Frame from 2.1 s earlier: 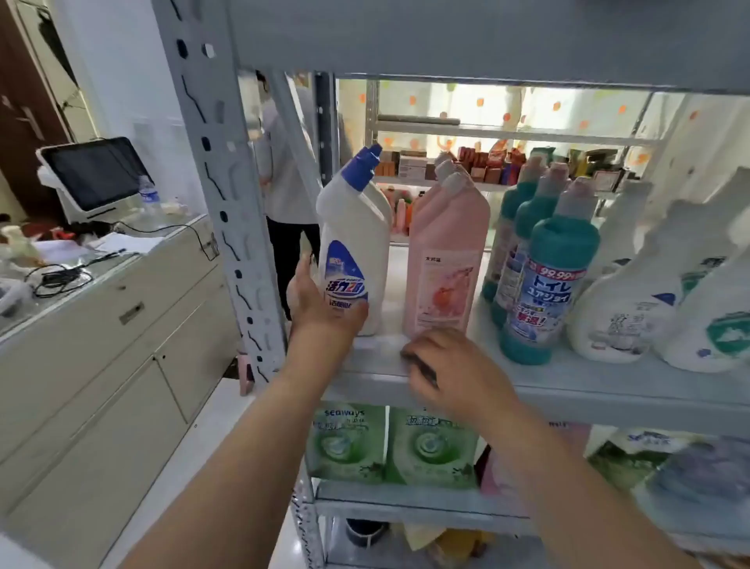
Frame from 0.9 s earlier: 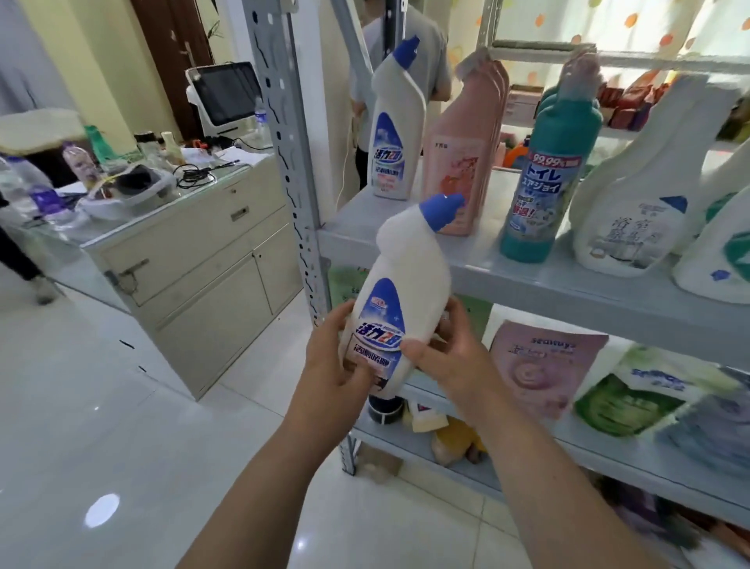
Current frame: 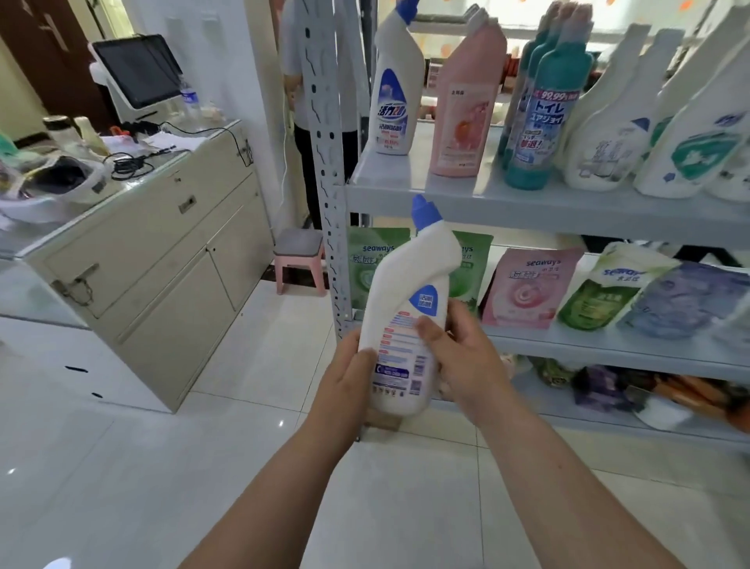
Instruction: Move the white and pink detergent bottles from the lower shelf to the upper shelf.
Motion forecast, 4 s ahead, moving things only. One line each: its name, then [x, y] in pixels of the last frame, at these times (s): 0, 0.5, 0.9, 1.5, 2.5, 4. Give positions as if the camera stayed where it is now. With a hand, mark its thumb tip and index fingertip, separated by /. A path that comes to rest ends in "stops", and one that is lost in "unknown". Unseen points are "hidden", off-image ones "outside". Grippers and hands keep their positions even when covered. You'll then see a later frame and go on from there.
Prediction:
white detergent bottle with blue cap: [408, 311] [456, 314] [466, 308] [441, 308] [399, 334] [465, 91]
left hand: [374, 346]/[387, 339] [443, 333]/[455, 342] [438, 318]/[455, 323] [454, 324]/[422, 303] [411, 359]/[385, 315] [423, 111]/[379, 93]
right hand: [414, 315]/[417, 302] [454, 297]/[450, 285] [478, 272]/[472, 251] [458, 298]/[454, 283] [420, 234]/[440, 268] [469, 115]/[485, 83]

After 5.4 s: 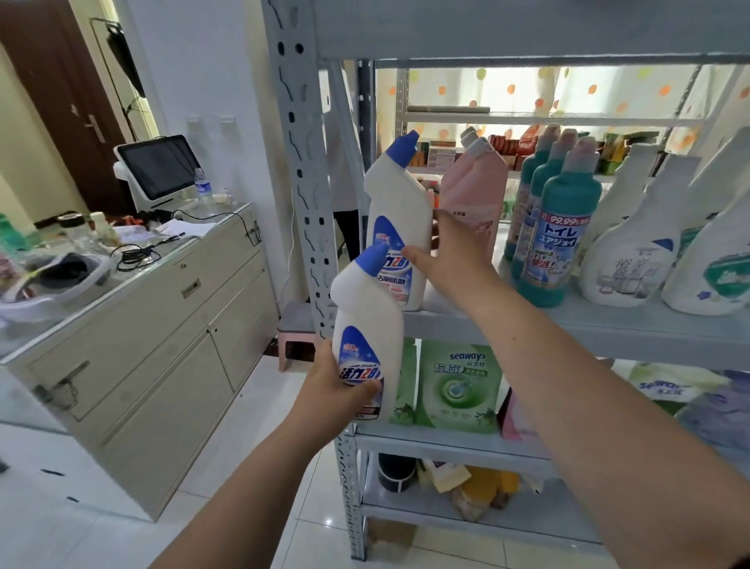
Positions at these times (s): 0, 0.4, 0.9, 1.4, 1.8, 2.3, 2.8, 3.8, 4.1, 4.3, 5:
white detergent bottle with blue cap: [398, 225] [393, 223] [388, 218] [393, 207] [393, 205] [394, 213] stops
white detergent bottle with blue cap: [368, 334] [373, 339] [385, 336] [385, 326] [375, 326] [369, 354] [409, 475] [540, 513] [575, 527] [574, 503] [461, 455]
left hand: [381, 385]/[355, 349] [384, 387]/[360, 351] [393, 383]/[372, 350] [394, 371]/[373, 339] [385, 373]/[365, 340] [370, 400]/[364, 364] [415, 567]/[371, 475] [489, 536]/[518, 546] [536, 539]/[565, 554] [545, 543]/[536, 529] [440, 486]/[445, 488]
right hand: [399, 246]/[416, 219] [397, 233]/[432, 161] [395, 225]/[373, 155] [399, 194]/[377, 146] [407, 197]/[377, 137] [372, 329]/[383, 302] [406, 483]/[440, 431] [563, 457]/[520, 461] [566, 488]/[533, 474] [557, 477]/[558, 451] [479, 462]/[470, 418]

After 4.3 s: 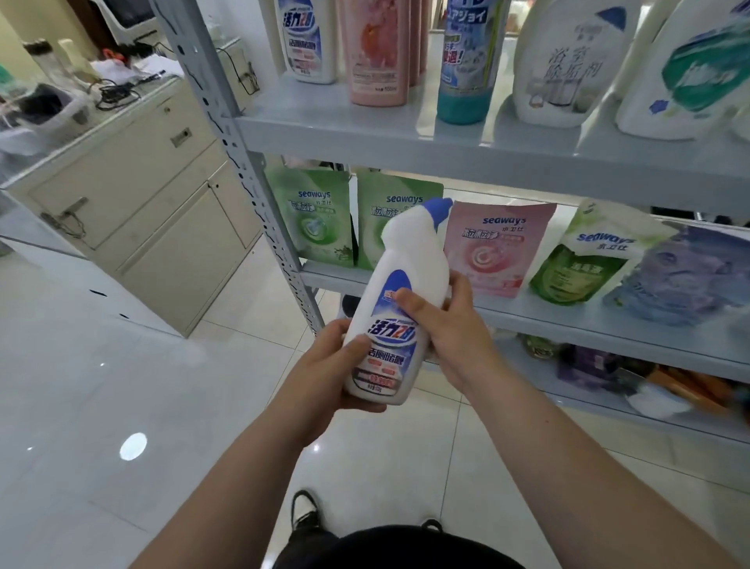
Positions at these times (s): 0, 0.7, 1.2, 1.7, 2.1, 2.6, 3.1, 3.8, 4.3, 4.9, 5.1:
white detergent bottle with blue cap: [398, 305] [321, 264] [255, 251] [269, 265] [268, 256] [200, 167] outside outside stops
left hand: [366, 334]/[372, 327] [302, 290]/[310, 293] [252, 261]/[267, 259] [284, 282]/[272, 261] [280, 275]/[264, 251] [169, 152]/[203, 192] [250, 152]/[261, 139] [290, 177]/[288, 126] [283, 174]/[284, 125] [305, 146]/[299, 105] [358, 99]/[328, 29]
right hand: [400, 288]/[426, 274] [337, 272]/[353, 241] [287, 210]/[305, 186] [296, 148]/[311, 185] [302, 150]/[311, 177] [197, 195]/[234, 162] [267, 35]/outside [284, 34]/[303, 3] [295, 96]/[317, 64] [410, 152]/[446, 149] [415, 167]/[446, 158]

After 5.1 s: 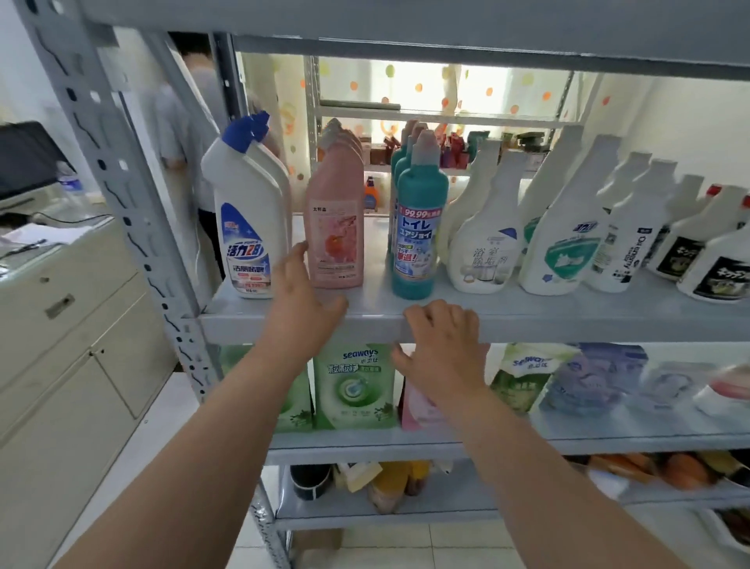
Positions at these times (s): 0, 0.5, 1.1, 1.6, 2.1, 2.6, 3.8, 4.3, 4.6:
pink detergent bottle with white cap: [335, 217] [344, 217] [374, 304] [390, 428] [394, 428] [371, 430] [403, 425] [373, 437] [388, 445]
left hand: [338, 294]/[304, 243] [355, 262]/[318, 251] [382, 358]/[362, 331] [366, 447]/[393, 461] [400, 504]/[372, 426] [352, 462]/[372, 461] [386, 471]/[389, 425] [374, 451]/[364, 445] [390, 469]/[358, 457]
right hand: [397, 342]/[415, 328] [404, 353]/[415, 321] [405, 334]/[393, 314] [405, 391]/[372, 396] [387, 487]/[386, 388] [396, 391]/[377, 375] [380, 407]/[387, 394] [377, 401]/[377, 402] [412, 330]/[413, 362]

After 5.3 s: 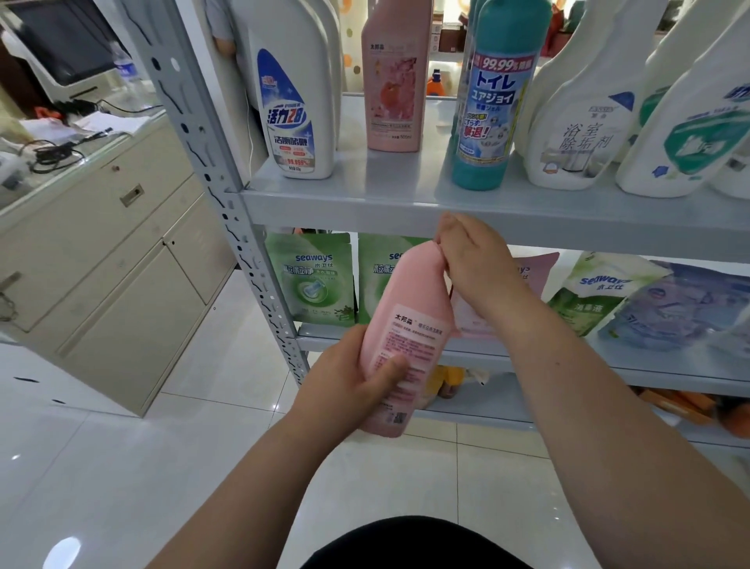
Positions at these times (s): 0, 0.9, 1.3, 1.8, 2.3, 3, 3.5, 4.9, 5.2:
pink detergent bottle with white cap: [407, 337] [351, 260] [455, 162] [502, 114] [499, 117] [391, 84] [380, 72] [361, 109] [361, 109]
pink detergent bottle with white cap: [395, 73] [395, 73] [395, 73] [397, 56] [386, 87] [295, 192] [305, 193] [374, 368] [449, 352]
left hand: [407, 357]/[387, 339] [327, 314]/[332, 286] [377, 185]/[363, 139] [426, 102]/[370, 75] [399, 132]/[364, 113] [307, 232]/[290, 214] [316, 226]/[300, 213] [349, 363]/[365, 387] [462, 454]/[419, 363]
right hand: [444, 215]/[445, 250] [340, 248]/[355, 237] [444, 166]/[466, 143] [504, 122]/[515, 100] [495, 135]/[511, 107] [382, 81]/[415, 55] [367, 102]/[409, 44] [354, 324]/[358, 340] [429, 393]/[423, 332]

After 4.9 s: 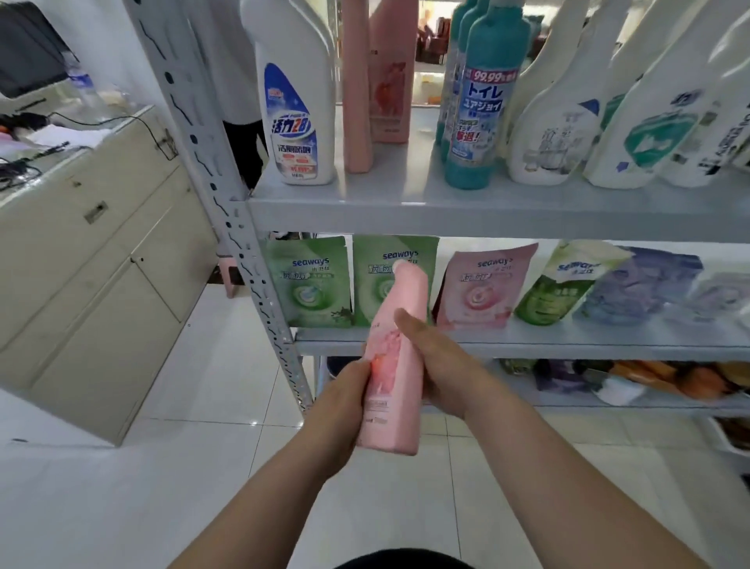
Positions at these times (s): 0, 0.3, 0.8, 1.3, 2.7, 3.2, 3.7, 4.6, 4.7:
pink detergent bottle with white cap: [395, 358] [470, 337] [523, 352] [511, 397] [385, 449] [362, 448] [335, 403] [460, 127] [481, 107]
left hand: [371, 356]/[387, 377] [483, 428]/[433, 351] [492, 425]/[485, 375] [514, 413]/[522, 408] [392, 462]/[393, 422] [379, 453]/[371, 425] [354, 411]/[332, 395] [439, 213]/[463, 152] [442, 111]/[460, 129]
right hand: [377, 317]/[374, 335] [453, 373]/[435, 321] [521, 369]/[524, 311] [499, 337]/[463, 373] [398, 361]/[406, 358] [402, 327]/[420, 358] [379, 276]/[390, 326] [450, 109]/[461, 79] [458, 93]/[492, 46]

